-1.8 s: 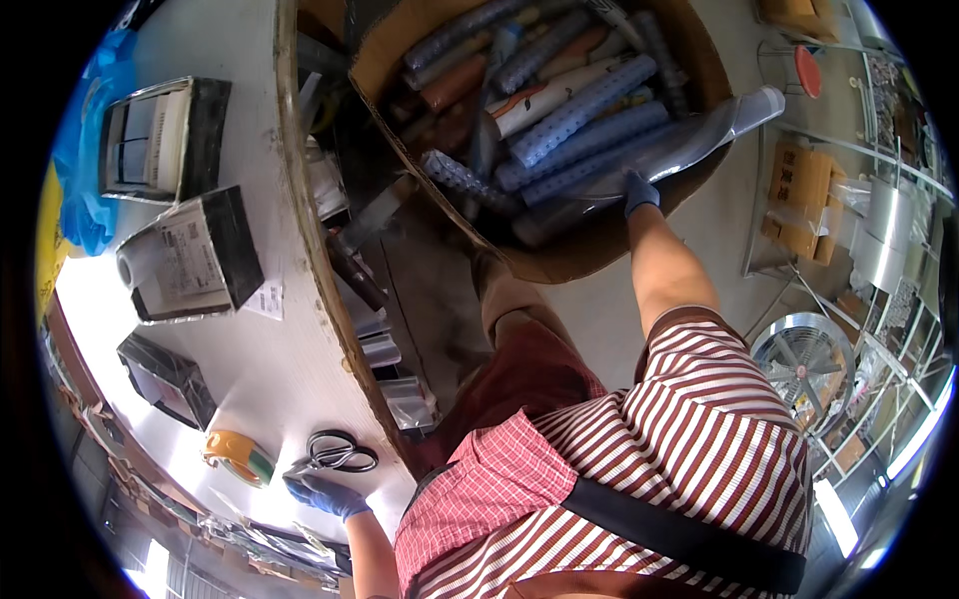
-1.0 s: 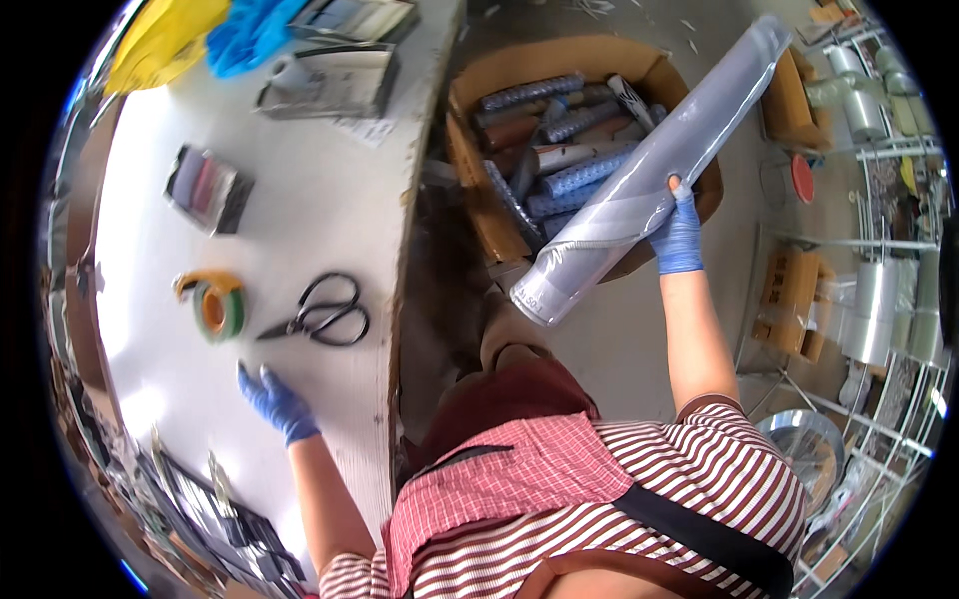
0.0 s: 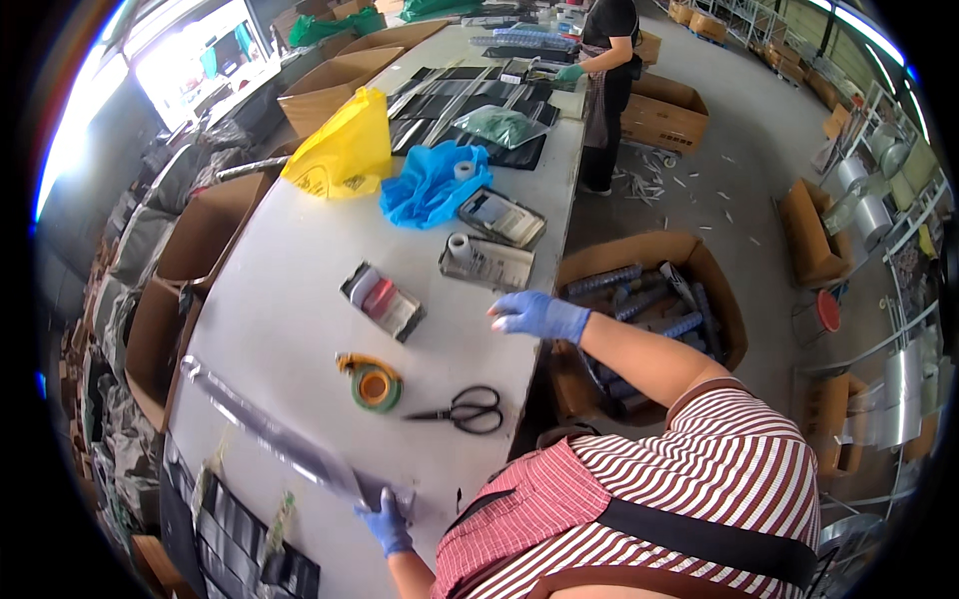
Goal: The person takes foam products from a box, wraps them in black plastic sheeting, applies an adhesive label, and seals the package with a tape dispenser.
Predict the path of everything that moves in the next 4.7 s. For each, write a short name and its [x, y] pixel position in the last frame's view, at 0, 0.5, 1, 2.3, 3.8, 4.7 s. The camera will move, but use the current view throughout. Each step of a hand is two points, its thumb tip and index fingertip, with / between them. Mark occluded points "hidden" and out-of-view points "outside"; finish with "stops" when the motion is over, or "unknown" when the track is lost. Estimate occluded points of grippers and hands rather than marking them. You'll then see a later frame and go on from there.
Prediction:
translucent grey plastic roll: [285, 443] [258, 414] stops
long black plastic bag: hidden [466, 147] [471, 139] [502, 135] [126, 386] [287, 446]
left hand: [385, 491]/[358, 494] [383, 506]/[395, 527] [385, 517]/[373, 535] [391, 522]/[396, 540] [128, 425]/[115, 423] [258, 472]/[258, 470]
right hand: [498, 328]/[493, 314] [514, 150]/[517, 159] [484, 145]/[481, 134] [516, 142]/[515, 144] [110, 495]/[98, 483] [365, 520]/[369, 520]

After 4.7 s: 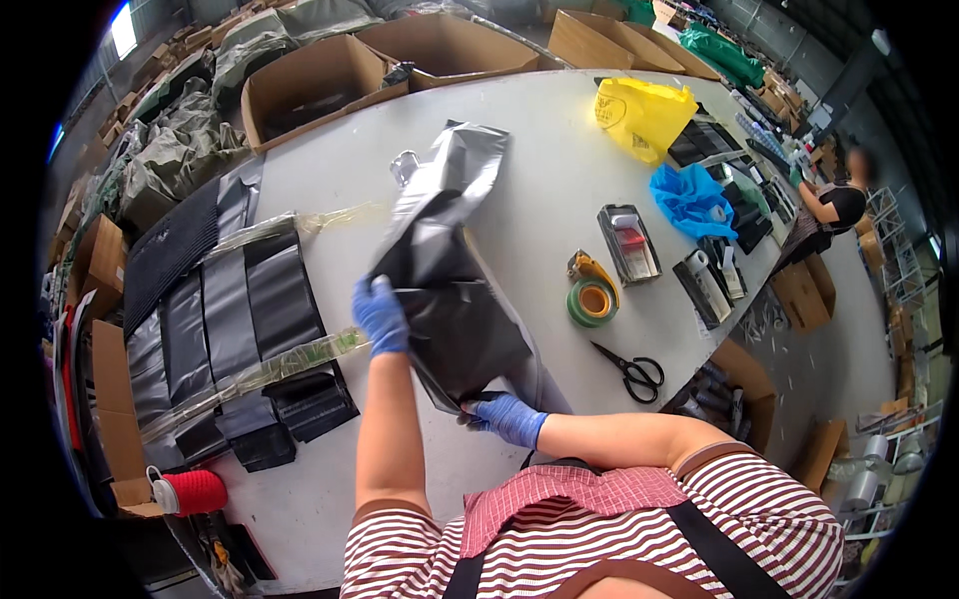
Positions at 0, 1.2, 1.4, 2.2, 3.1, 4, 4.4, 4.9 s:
translucent grey plastic roll: [502, 307] [517, 302] [524, 294] [541, 349] [588, 430] [596, 417] [575, 392] [517, 357]
long black plastic bag: [447, 277] [399, 294] [419, 290] [427, 311] [436, 280] [476, 249] [414, 256] [383, 223]
left hand: [380, 275]/[374, 271] [443, 394]/[440, 378] [461, 385]/[456, 372] [473, 419]/[476, 403] [482, 387]/[481, 382] [502, 390]/[503, 398] [518, 386]/[514, 394] [440, 327]/[435, 333]
right hand: [462, 403]/[458, 404] [536, 328]/[539, 276] [500, 374]/[501, 342] [563, 391]/[569, 339] [673, 482]/[668, 442] [676, 480]/[664, 425] [615, 441]/[615, 382] [534, 383]/[532, 323]

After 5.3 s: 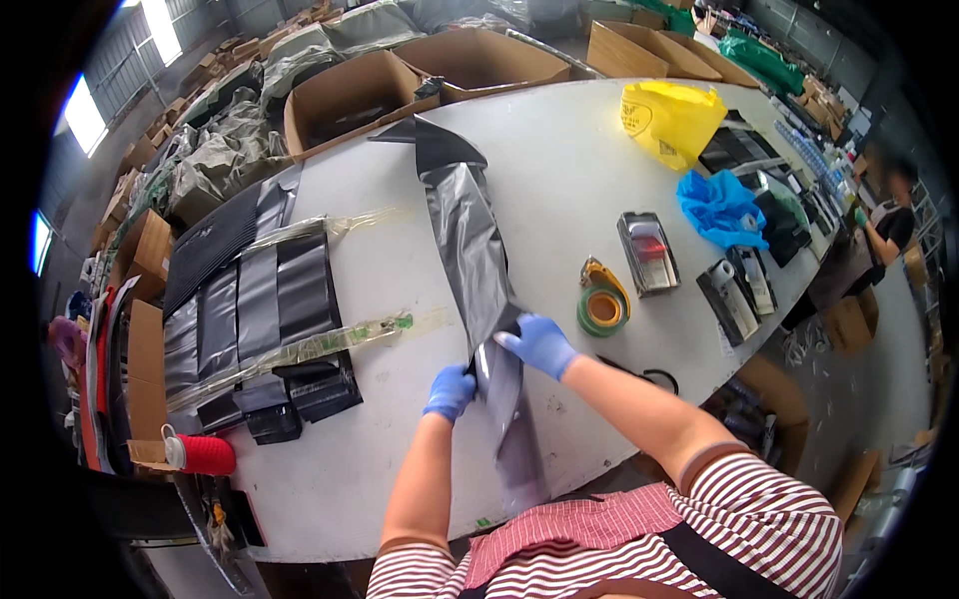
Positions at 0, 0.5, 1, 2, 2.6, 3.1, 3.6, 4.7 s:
long black plastic bag: [468, 240] [475, 262] [491, 294] [496, 283] [500, 282] [498, 298] [537, 313] [539, 331]
small white paper slip: hidden hidden hidden hidden [745, 295] [762, 276] [580, 451] hidden
left hand: [476, 371]/[474, 373] [479, 406]/[479, 413] [513, 486]/[508, 484] [519, 447]/[507, 443] [522, 445]/[510, 445] [514, 451]/[508, 449] [543, 454]/[539, 450] [537, 430]/[545, 435]
right hand: [501, 337]/[520, 331] [539, 381]/[540, 374] [560, 441]/[553, 438] [719, 317]/[715, 314] [754, 300]/[749, 295] [771, 275]/[769, 271] [587, 446]/[589, 449] [568, 468]/[567, 461]

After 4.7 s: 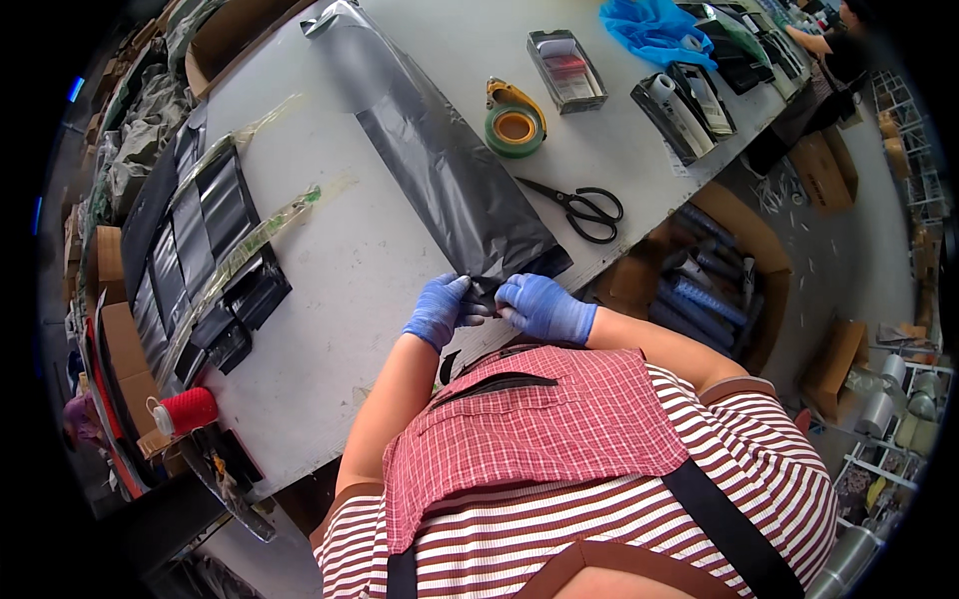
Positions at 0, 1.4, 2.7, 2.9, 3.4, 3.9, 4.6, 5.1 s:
long black plastic bag: [435, 165] [429, 147] [412, 128] [409, 123] [407, 122] [397, 114] stops
white printed shipping label: [675, 125] [675, 125] [675, 125] [675, 125] [663, 127] [522, 140] [434, 220] [425, 223]
left hand: [466, 277]/[477, 281] [458, 280]/[461, 272] [494, 264]/[470, 219] [504, 275]/[476, 226] [500, 266]/[469, 221] [564, 195]/[537, 159] [460, 258]/[464, 236] [446, 254]/[460, 247]
right hand: [505, 314]/[503, 305] [547, 233]/[537, 226] [587, 170]/[580, 154] [672, 123]/[670, 117] [677, 135]/[676, 136] [567, 165]/[563, 145] [484, 229]/[479, 227] [489, 251]/[498, 257]

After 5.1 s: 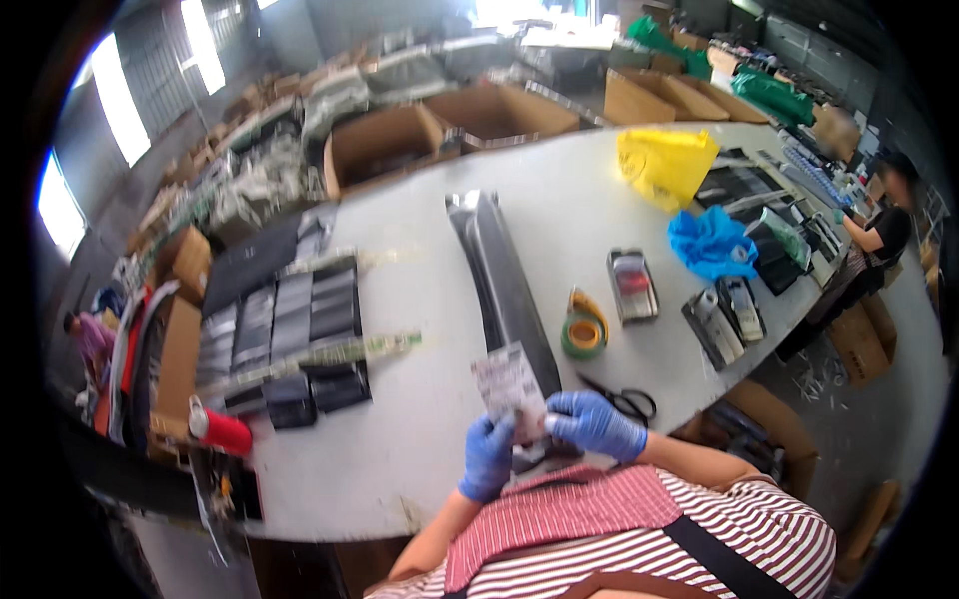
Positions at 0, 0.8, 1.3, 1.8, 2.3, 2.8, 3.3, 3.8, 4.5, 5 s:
white printed shipping label: [509, 389] [514, 387] [523, 376] [503, 365] [506, 368] [508, 381] [508, 392] [470, 363] [493, 379] [496, 374]
left hand: [518, 414]/[528, 412] [523, 413]/[529, 413] [528, 405]/[489, 369] [536, 398]/[532, 377] [541, 401]/[535, 379] [541, 410]/[537, 386] [543, 417]/[537, 392] [499, 402]/[483, 372] [519, 421]/[503, 391] [520, 420]/[506, 389]
right hand: [548, 419]/[553, 425] [542, 420]/[539, 417] [553, 402]/[547, 406] [542, 391]/[539, 397] [545, 395]/[539, 401] [547, 401]/[541, 408] [548, 409]/[544, 416] [550, 385]/[539, 389] [555, 403]/[546, 406] [553, 403]/[546, 407]

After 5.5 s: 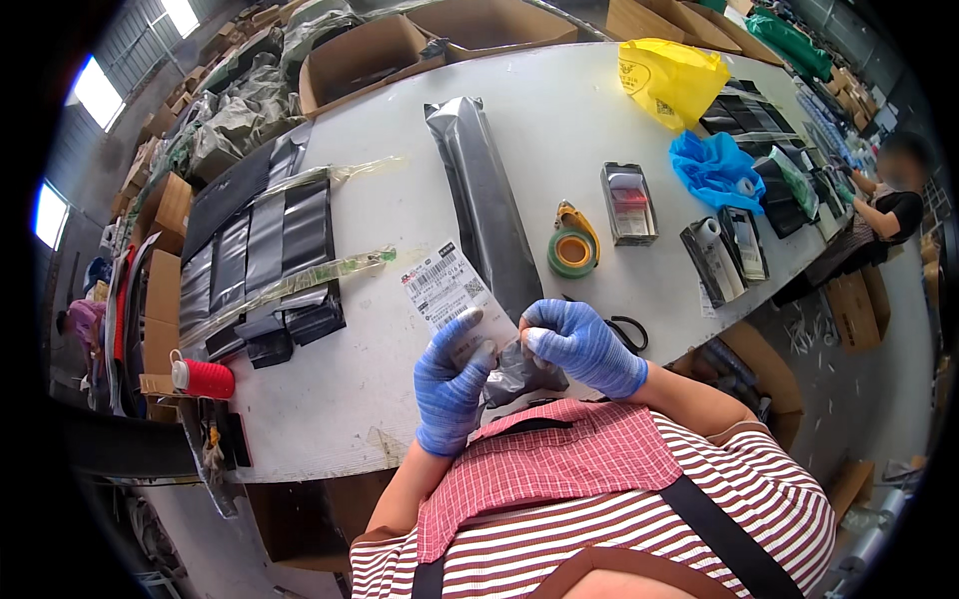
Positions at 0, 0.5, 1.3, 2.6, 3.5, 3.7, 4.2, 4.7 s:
long black plastic bag: [490, 240] [490, 240] [490, 240] [477, 225] [478, 236] [492, 237] [473, 243] [479, 254]
white printed shipping label: [456, 299] [521, 321] [538, 290] [481, 212] [481, 223] stops
white label backing paper: hidden hidden hidden [736, 399] [797, 342] hidden hidden hidden
orange tape dispenser with green tape: [572, 244] [572, 244] [572, 244] [572, 244] [572, 244] [572, 244] [565, 248] [583, 355]
left hand: [493, 351]/[477, 314] [511, 348]/[510, 334] [481, 301]/[485, 305] [527, 255]/[520, 238] [501, 297]/[493, 254] [519, 358]/[501, 303] [492, 385]/[448, 344] [531, 350]/[557, 366]
right hand: [529, 333]/[523, 339] [524, 338]/[517, 337] [566, 320]/[574, 313] [725, 426]/[731, 432] [780, 388]/[779, 388] [761, 316]/[758, 317] [573, 252]/[581, 242] [599, 359]/[595, 318]

